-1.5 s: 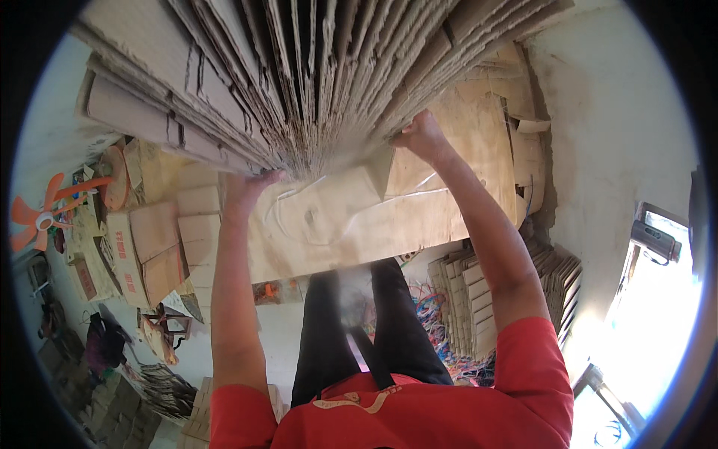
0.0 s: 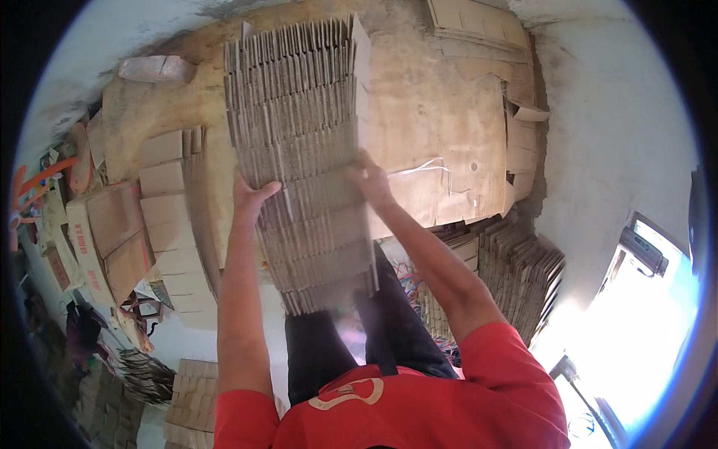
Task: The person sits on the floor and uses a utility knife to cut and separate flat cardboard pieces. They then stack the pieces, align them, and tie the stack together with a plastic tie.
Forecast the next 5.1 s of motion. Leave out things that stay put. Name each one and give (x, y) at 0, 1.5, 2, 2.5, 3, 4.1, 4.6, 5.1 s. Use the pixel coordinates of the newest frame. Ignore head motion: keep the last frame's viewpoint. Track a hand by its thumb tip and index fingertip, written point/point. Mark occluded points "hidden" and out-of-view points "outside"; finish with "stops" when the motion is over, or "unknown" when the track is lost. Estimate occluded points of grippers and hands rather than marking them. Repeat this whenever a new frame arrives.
large stack of flat cardboard pieces: (309, 168) (333, 161) (324, 164) (327, 166) (324, 169) (325, 165) stops
left hand: (278, 182)/(251, 157) (303, 184)/(269, 154) (299, 190)/(261, 159) (267, 187)/(248, 166) (257, 188)/(225, 158) (268, 185)/(235, 155) (271, 183)/(240, 152) (285, 184)/(250, 157)
right hand: (346, 171)/(362, 149) (390, 26)/(399, 16) (323, 72)/(327, 44) (292, 144)/(277, 116) (296, 140)/(283, 125) (274, 167)/(271, 151) (274, 175)/(275, 173) (401, 150)/(415, 140)

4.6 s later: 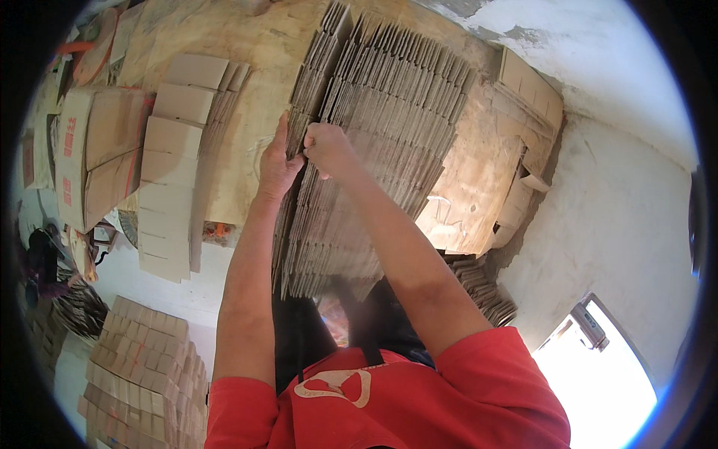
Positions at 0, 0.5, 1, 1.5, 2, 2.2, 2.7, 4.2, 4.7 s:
large stack of flat cardboard pieces: (365, 157) (363, 160) (355, 170) (357, 178) (356, 179) (357, 180) (360, 154) stops
left hand: (299, 154)/(284, 111) (320, 162)/(288, 120) (330, 176)/(306, 132) (277, 133)/(296, 135) (273, 133)/(292, 133) (272, 135)/(291, 133) (313, 160)/(299, 138) (323, 168)/(305, 142) (325, 168)/(308, 141)
right hand: (310, 148)/(311, 147) (428, 171)/(439, 166) (382, 169)/(414, 148) (301, 249)/(279, 214) (341, 149)/(317, 182) (337, 149)/(312, 176) (332, 193)/(311, 196) (441, 68)/(451, 58) (429, 62)/(447, 54)

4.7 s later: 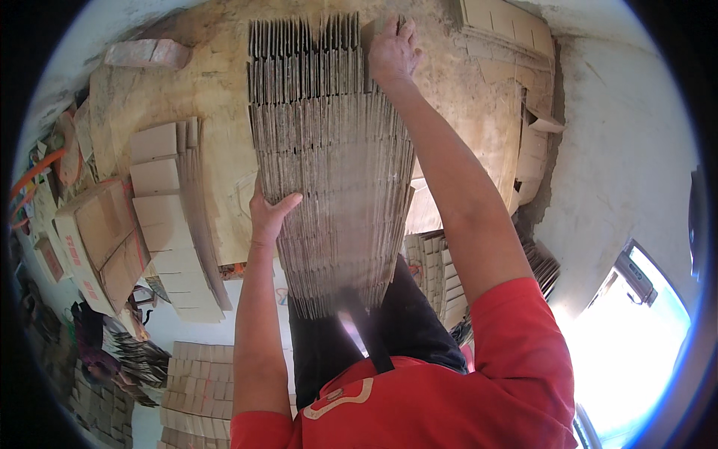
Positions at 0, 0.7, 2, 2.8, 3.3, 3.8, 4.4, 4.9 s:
left hand: (298, 193)/(278, 168) (299, 194)/(277, 167) (294, 195)/(274, 171) (294, 197)/(275, 171) (291, 198)/(276, 175) (291, 199)/(272, 172) (281, 195)/(261, 166) (275, 189)/(249, 169)
right hand: (373, 36)/(391, 18) (357, 33)/(364, 24) (352, 40)/(340, 25) (332, 30)/(328, 7) (322, 38)/(297, 21) (306, 39)/(271, 24) (298, 40)/(266, 30) (307, 50)/(288, 34)

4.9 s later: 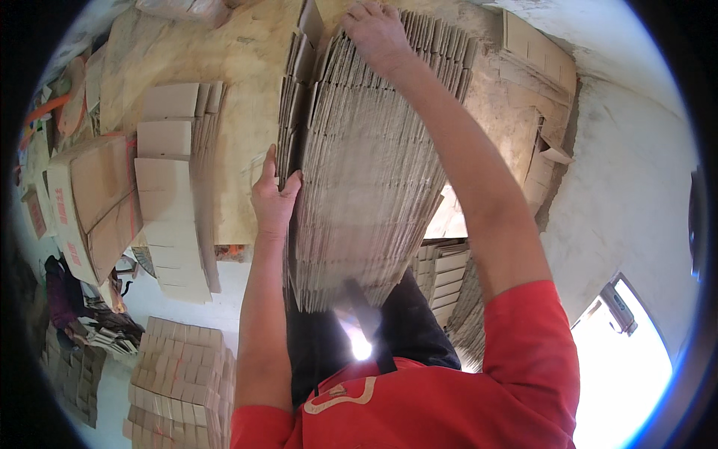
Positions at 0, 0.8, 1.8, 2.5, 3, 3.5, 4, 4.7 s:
white plastic tie: hidden (256, 160) (256, 160) (256, 160) (256, 160) (256, 160) (262, 156) (277, 127)
slotted flat cardboard piece: (168, 190) (168, 190) (175, 197) (281, 155) (288, 155) hidden hidden hidden
left hand: (297, 172)/(272, 146) (222, 196)/(191, 180) (157, 237)/(147, 205) (277, 173)/(270, 132) (285, 175)/(284, 136) (303, 174)/(298, 161) (258, 169)/(254, 157) (262, 122)/(264, 122)
right hand: (358, 38)/(343, 16) (301, 190)/(289, 160) (302, 185)/(291, 160) (298, 188)/(289, 161) (302, 190)/(295, 166) (290, 201)/(278, 159) (293, 196)/(307, 173) (296, 196)/(309, 178)

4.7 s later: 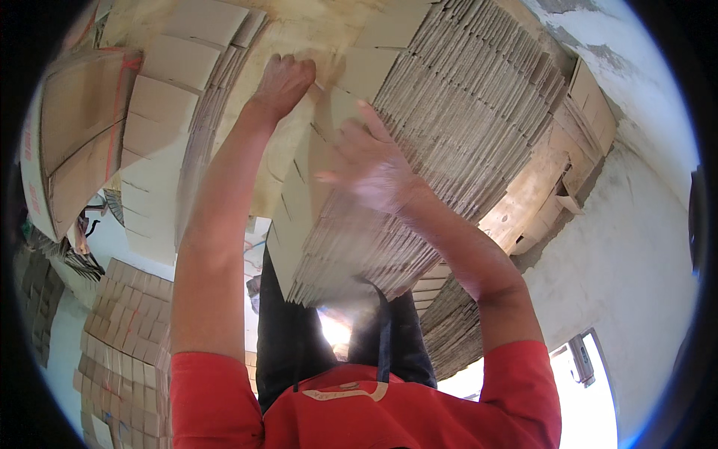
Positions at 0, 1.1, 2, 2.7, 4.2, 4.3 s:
large stack of flat cardboard pieces: (421, 152) (419, 160) (405, 159) (379, 145) (397, 145) (396, 144)
white plastic tie: (317, 86) hidden (556, 224) (467, 148) (429, 129) (427, 128)
left hand: (296, 75)/(298, 76) (407, 109)/(367, 126) (512, 184)/(526, 180) (473, 154)/(472, 152) (481, 155)/(480, 155) (480, 155)/(479, 154)
right hand: (325, 179)/(345, 160) (316, 175)/(337, 164) (451, 202)/(487, 198) (427, 188)/(447, 171) (448, 136)/(443, 134) (453, 125)/(448, 123)

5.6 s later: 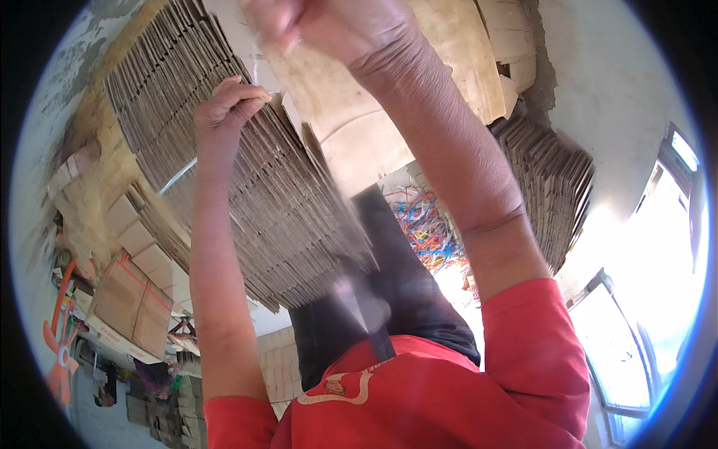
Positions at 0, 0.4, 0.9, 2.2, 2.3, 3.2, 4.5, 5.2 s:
white plastic tie: (184, 171) (236, 82) (193, 99) (238, 116) (244, 117) (251, 114) (255, 110) (248, 121)
left hand: (264, 98)/(265, 98) (239, 104)/(240, 98) (246, 85)/(246, 79) (235, 127)/(230, 124) (237, 128)/(235, 132) (235, 132)/(233, 118) (224, 97)/(233, 116) (212, 116)/(214, 137)
right hand: outside (251, 92)/(240, 97) (241, 123)/(247, 111) (242, 100)/(239, 102) (256, 103)/(252, 100) (286, 99)/(280, 95) (271, 103)/(273, 99) (270, 78)/(274, 89)

